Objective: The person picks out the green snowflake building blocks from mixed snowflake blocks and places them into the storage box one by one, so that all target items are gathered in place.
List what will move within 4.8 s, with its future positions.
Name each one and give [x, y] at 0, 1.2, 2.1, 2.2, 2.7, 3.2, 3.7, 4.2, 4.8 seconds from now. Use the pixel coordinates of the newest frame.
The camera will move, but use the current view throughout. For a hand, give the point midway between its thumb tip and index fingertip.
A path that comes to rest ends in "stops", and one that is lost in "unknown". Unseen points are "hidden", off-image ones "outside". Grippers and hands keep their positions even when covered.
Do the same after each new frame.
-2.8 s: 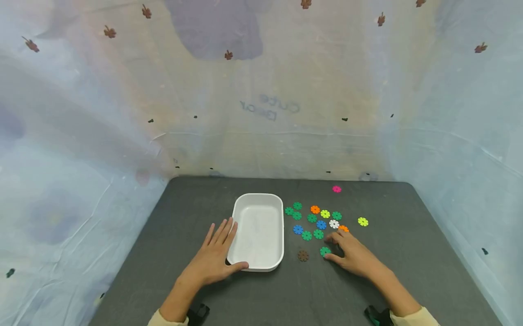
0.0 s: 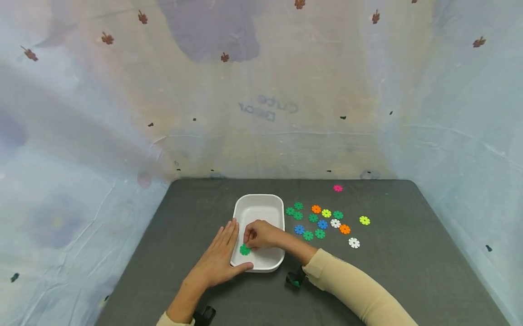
green snowflake block: [308, 235] [308, 235] [308, 235] [308, 235] [308, 235] [299, 231] [271, 226] [251, 231] [246, 236]
right hand: [243, 246] [290, 223] [305, 237] [305, 237] [305, 237] [298, 230] [269, 225] [249, 228] [245, 234]

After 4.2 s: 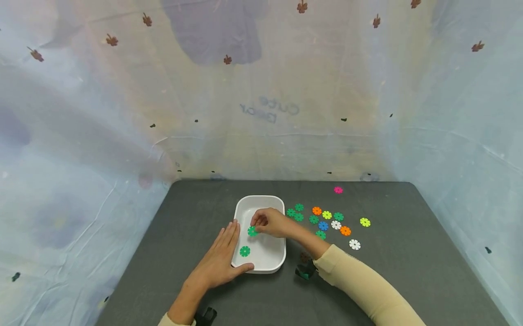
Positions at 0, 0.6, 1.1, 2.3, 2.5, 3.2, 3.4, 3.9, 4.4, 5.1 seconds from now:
green snowflake block: [321, 235] [321, 235] [321, 235] [321, 235] [321, 235] [317, 239] [313, 238] [301, 228] [281, 221] [257, 223]
right hand: [251, 229] [246, 235] [245, 230] [310, 231] [314, 234] [315, 238] [312, 236] [300, 226] [279, 220] [256, 222]

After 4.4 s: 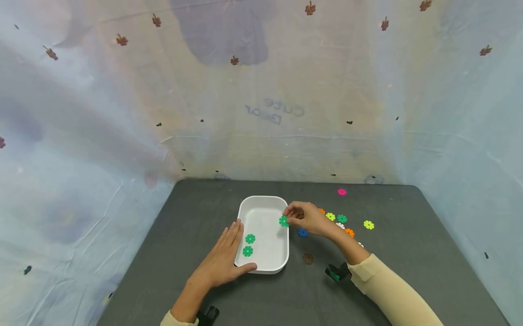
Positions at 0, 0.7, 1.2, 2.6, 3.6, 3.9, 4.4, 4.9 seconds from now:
green snowflake block: [284, 221] [261, 222] [254, 224] [252, 229] stops
green snowflake block: [317, 220] [317, 220] [317, 220] [317, 220] [317, 220] [318, 221] [316, 222] [303, 216]
right hand: [282, 220] [259, 221] [253, 223] [267, 205] [313, 221] [315, 223] [315, 222] [303, 216]

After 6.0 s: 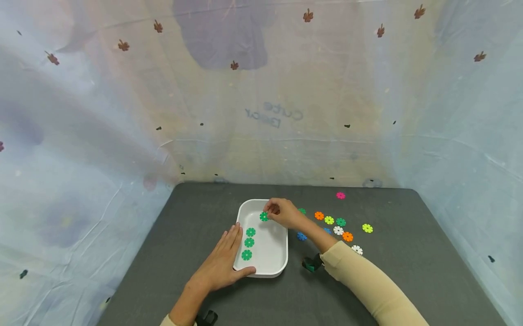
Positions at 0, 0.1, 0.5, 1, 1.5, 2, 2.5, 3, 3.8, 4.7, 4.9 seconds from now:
green snowflake block: [265, 216] [263, 218] [257, 220] [254, 222] stops
green snowflake block: [301, 222] [301, 222] [301, 222] [301, 222] [301, 222] [301, 222] [301, 222] [301, 222] [300, 224] [272, 230] [265, 235]
right hand: [263, 215] [261, 216] [255, 218] [253, 219] [253, 213] [278, 204] [297, 216] [298, 223] [299, 221] [270, 227] [264, 233]

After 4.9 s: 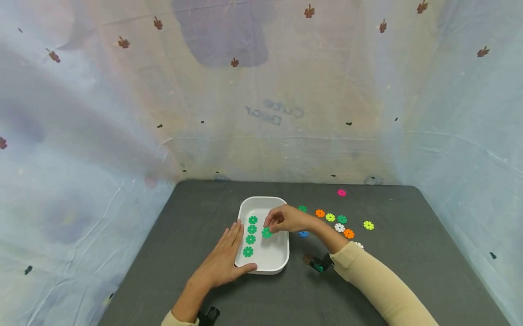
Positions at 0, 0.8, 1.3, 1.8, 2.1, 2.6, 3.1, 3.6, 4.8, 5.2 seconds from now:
green snowflake block: [266, 233] [261, 250] stops
green snowflake block: [295, 214] [295, 214] [295, 214] [295, 214] [295, 214] [295, 214] [294, 215] [296, 217] [282, 211] [269, 223]
right hand: [265, 231] [257, 246] [257, 242] [268, 218] [281, 210] [293, 213] [292, 216] [293, 218] [282, 210] [267, 222]

